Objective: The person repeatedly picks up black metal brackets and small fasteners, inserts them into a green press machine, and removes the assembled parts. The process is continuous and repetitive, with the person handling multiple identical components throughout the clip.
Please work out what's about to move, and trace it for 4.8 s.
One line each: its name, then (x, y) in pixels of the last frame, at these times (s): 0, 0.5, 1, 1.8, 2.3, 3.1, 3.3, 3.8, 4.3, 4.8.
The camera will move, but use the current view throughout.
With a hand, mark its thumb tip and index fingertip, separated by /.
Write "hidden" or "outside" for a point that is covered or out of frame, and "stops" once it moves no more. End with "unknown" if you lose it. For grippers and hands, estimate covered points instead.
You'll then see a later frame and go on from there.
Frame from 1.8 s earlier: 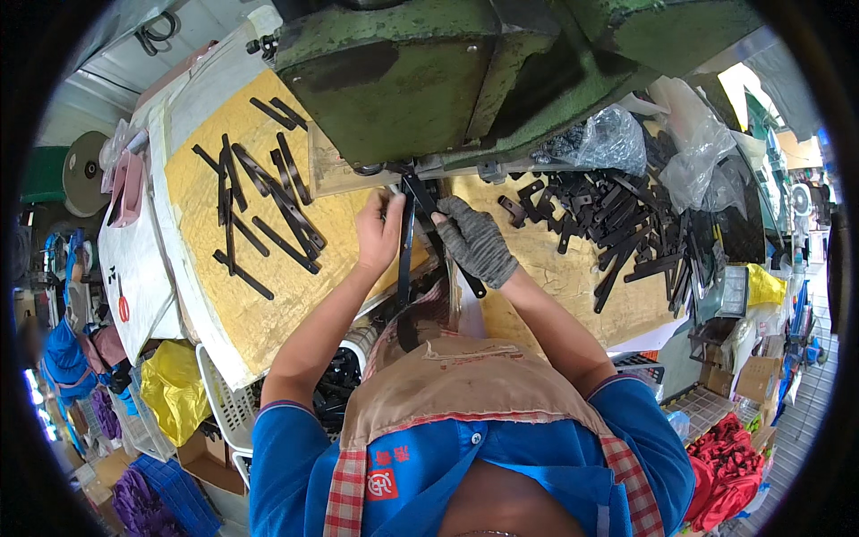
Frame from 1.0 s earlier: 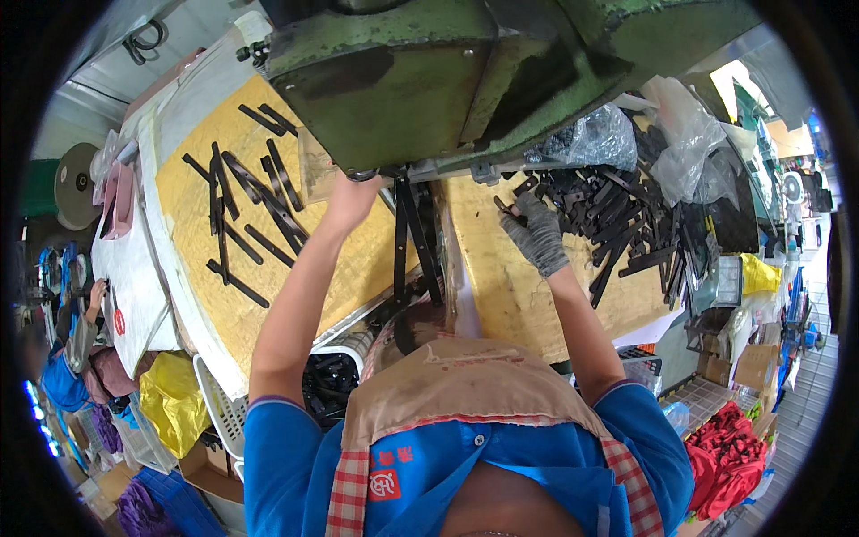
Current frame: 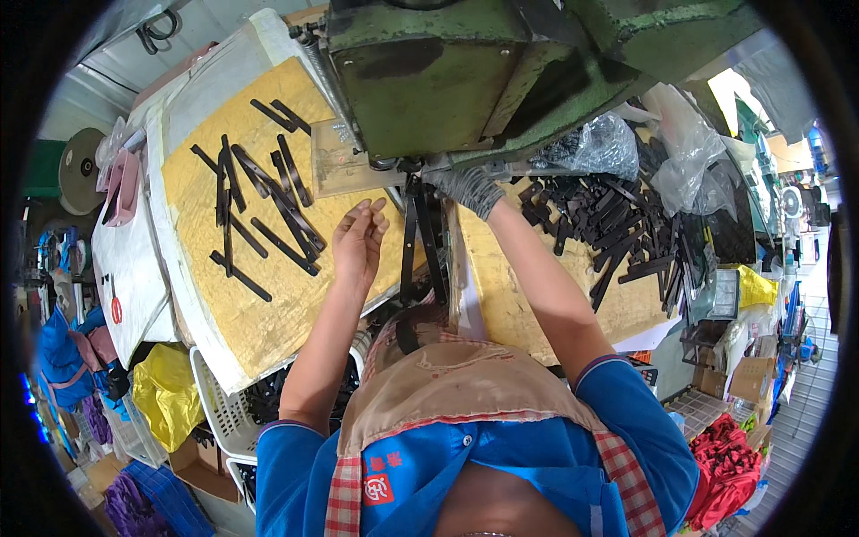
black metal link arm: (408, 244) (408, 244) (410, 246) (332, 314) hidden hidden hidden hidden hidden hidden
flat black metal strip: (429, 244) (429, 244) (427, 246) (326, 291) hidden hidden hidden hidden hidden hidden
small black angle bracket: (427, 181) (425, 180) (426, 180) (244, 321) hidden hidden hidden hidden hidden hidden
black metal link arm: (285, 247) (285, 247) (285, 247) (285, 247) (284, 248) (421, 247) (419, 247) (395, 243) (395, 243) (393, 256)
flat black metal strip: hidden hidden hidden (604, 282) (591, 273) (451, 233) (449, 234) (445, 243) stops
left hand: (363, 205)/(369, 205) (377, 191)/(384, 179) (414, 183)/(390, 160) (342, 301)/(350, 289) (299, 268)/(303, 253) (416, 191)/(419, 194) (417, 188)/(419, 196) (389, 135)/(393, 127) (396, 169)/(398, 158) (419, 184)/(414, 178)
right hand: (410, 172)/(418, 164) (446, 155)/(432, 161) (454, 149)/(438, 158) (597, 269)/(610, 269) (591, 278)/(587, 281) (444, 223)/(440, 250) (443, 225)/(440, 251) (434, 232)/(428, 253) (534, 225)/(541, 213) (535, 216)/(538, 214)

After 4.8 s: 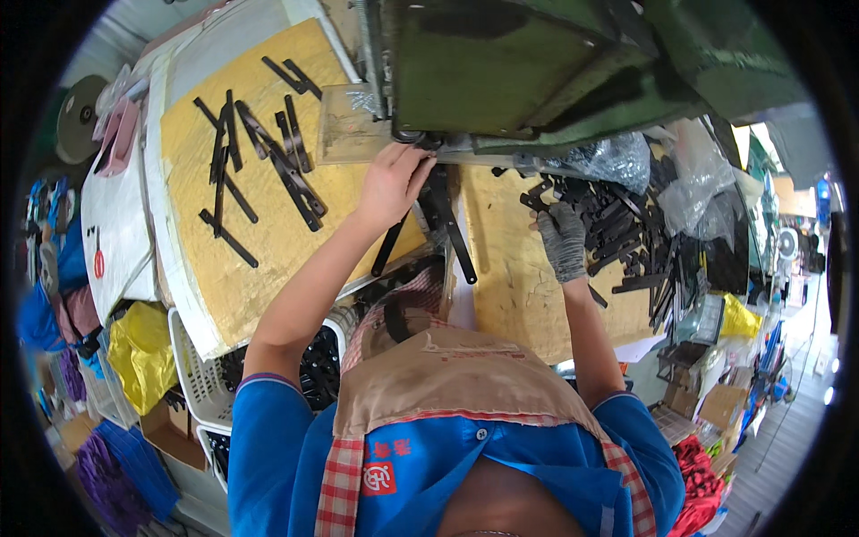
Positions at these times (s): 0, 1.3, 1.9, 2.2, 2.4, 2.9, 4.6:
black metal link arm: (392, 235) (425, 233) (411, 228) (242, 325) hidden hidden hidden
flat black metal strip: (454, 231) (454, 231) (440, 235) (257, 316) hidden hidden hidden
small black angle bracket: (536, 200) (437, 164) (408, 157) hidden hidden hidden hidden
black metal link arm: (301, 201) (301, 201) (301, 201) (301, 201) (293, 212) (429, 229) (399, 224)
flat black metal strip: hidden hidden hidden (571, 269) (565, 257) (493, 238) (438, 231)
small black angle bracket: hidden hidden hidden hidden hidden (545, 196) (523, 206)
left hand: (429, 164)/(425, 157) (422, 177)/(402, 158) (420, 218)/(435, 228) (321, 267)/(318, 251) (300, 223)/(309, 207) (427, 165)/(412, 165) (421, 157)/(413, 152)
right hand: (539, 213)/(542, 212) (468, 131)/(455, 136) (536, 213)/(519, 200) (574, 281)/(582, 264) (565, 267)/(565, 252) (490, 220)/(491, 213) (496, 218)/(508, 210)

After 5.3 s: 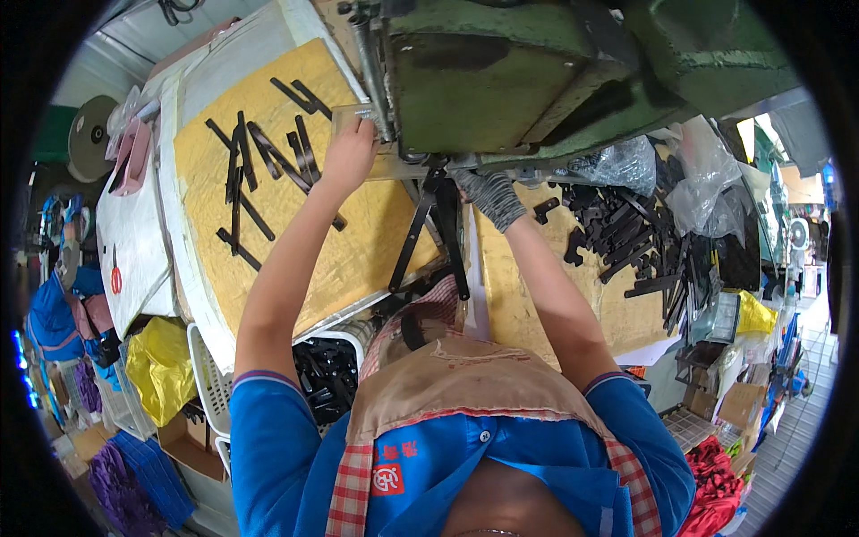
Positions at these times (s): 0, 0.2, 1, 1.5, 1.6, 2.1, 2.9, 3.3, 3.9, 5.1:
black metal link arm: (409, 242) (409, 242) (426, 249) (308, 311) (273, 324) hidden hidden hidden hidden hidden
flat black metal strip: (452, 244) (452, 244) (450, 248) (295, 284) (285, 318) hidden hidden hidden hidden hidden
small black angle bracket: (444, 175) (448, 176) (446, 182) (249, 345) hidden hidden hidden hidden hidden hidden
black metal link arm: (319, 203) (319, 203) (319, 203) (319, 203) (319, 203) (319, 203) (319, 203) (319, 204) (413, 239) (407, 235)
flat black metal strip: hidden hidden hidden hidden hidden hidden (562, 217) (557, 223) (496, 247) (450, 245)
bunch of black metal brackets: (597, 217) (597, 217) (597, 217) (597, 217) (611, 223) (585, 229) (590, 265) (553, 260) stops
left hand: (372, 141)/(369, 132) (391, 157)/(384, 148) (437, 233)/(440, 257) (332, 285)/(343, 267) (383, 283)/(383, 262) (539, 227)/(549, 203) (528, 269)/(538, 243) (314, 219)/(323, 199) (416, 212)/(406, 214) (427, 124)/(427, 116)
right hand: (443, 166)/(453, 169) (455, 162)/(458, 173) (479, 161)/(468, 164) (580, 230)/(592, 224) (589, 218)/(610, 206) (543, 238)/(562, 218) (575, 261)/(586, 243) (556, 228)/(563, 215) (495, 238)/(495, 242) (473, 238)/(481, 220)

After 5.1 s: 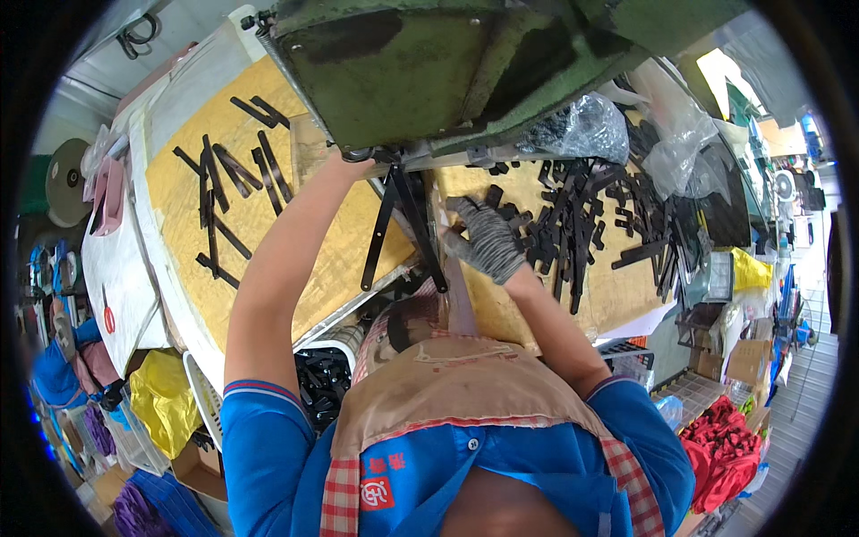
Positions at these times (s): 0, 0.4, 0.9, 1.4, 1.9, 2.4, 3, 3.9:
small black angle bracket: (460, 226) (470, 217) (474, 202) (423, 173) (410, 163) (396, 181) stops
left hand: (384, 121)/(383, 113) (369, 132)/(367, 122) (395, 172)/(387, 161) (329, 135)/(328, 123) (315, 157)/(326, 152) (385, 199)/(385, 193) (393, 201)/(396, 231) (363, 224)/(366, 259)
right hand: (444, 229)/(450, 210) (475, 225)/(474, 207) (479, 211)/(483, 193) (440, 158)/(442, 152) (402, 147)/(409, 135) (398, 197)/(399, 194) (406, 246)/(396, 229) (408, 242)/(406, 232)

